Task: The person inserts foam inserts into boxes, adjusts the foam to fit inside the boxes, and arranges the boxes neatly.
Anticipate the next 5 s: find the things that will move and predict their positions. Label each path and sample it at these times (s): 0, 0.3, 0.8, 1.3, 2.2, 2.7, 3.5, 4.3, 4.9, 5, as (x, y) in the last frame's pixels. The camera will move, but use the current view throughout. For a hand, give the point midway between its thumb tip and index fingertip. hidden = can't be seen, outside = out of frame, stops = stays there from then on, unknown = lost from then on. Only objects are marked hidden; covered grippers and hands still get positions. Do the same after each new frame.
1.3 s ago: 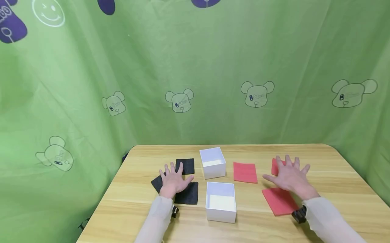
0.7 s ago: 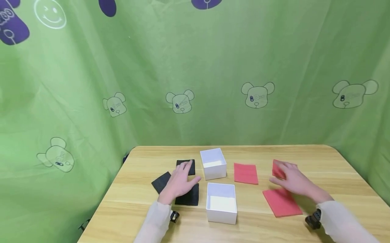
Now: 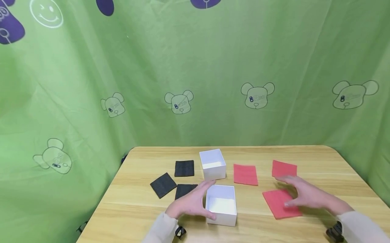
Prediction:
red foam square: (282, 204) (282, 204) (281, 203) (280, 202) (264, 189) (238, 188) (223, 197) stops
right hand: (287, 190) (290, 198) (290, 202) (289, 200) (273, 188) (247, 188) (232, 198) (229, 197) (225, 197) (224, 198)

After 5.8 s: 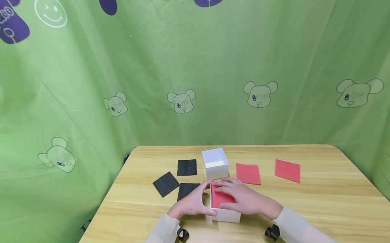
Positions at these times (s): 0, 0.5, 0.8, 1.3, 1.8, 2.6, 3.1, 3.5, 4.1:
right hand: (226, 196) (227, 195) (237, 194) (240, 195) (244, 195) (243, 200) stops

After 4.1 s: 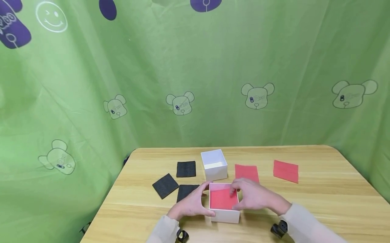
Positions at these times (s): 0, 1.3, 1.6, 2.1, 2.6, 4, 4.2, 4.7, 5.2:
red foam square: (246, 173) (246, 173) (246, 173) (246, 173) (246, 175) (250, 174) (251, 171) (250, 175) (242, 185)
right hand: (240, 201) (259, 178) (266, 173) (259, 172) (256, 173) (260, 171) (261, 169) (261, 172) (252, 182)

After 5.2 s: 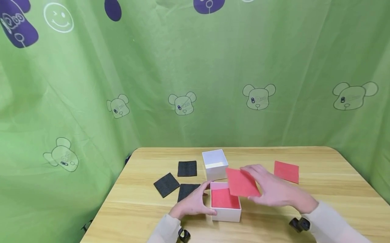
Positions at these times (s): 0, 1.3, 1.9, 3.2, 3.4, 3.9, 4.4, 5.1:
red foam square: (243, 183) (227, 196) (227, 195) stops
right hand: (253, 181) (237, 194) (234, 194) (242, 196) (242, 196) (241, 197) (237, 196) (234, 196)

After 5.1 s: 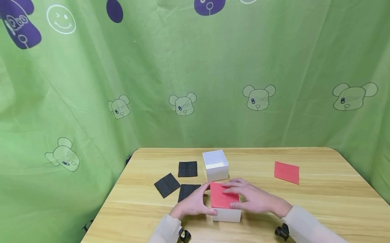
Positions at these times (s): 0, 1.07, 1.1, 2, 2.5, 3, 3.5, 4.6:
right hand: (235, 196) (229, 197) (229, 196) (223, 195) (223, 196) (223, 196) (224, 197) (224, 199)

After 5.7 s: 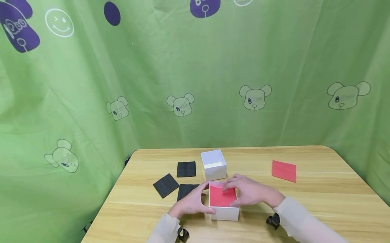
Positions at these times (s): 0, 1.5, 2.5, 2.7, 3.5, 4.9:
red foam square: (284, 171) (284, 171) (284, 171) (282, 170) (282, 170) (274, 177)
right hand: (234, 197) (238, 192) (285, 171) (286, 171) (287, 169) (278, 177)

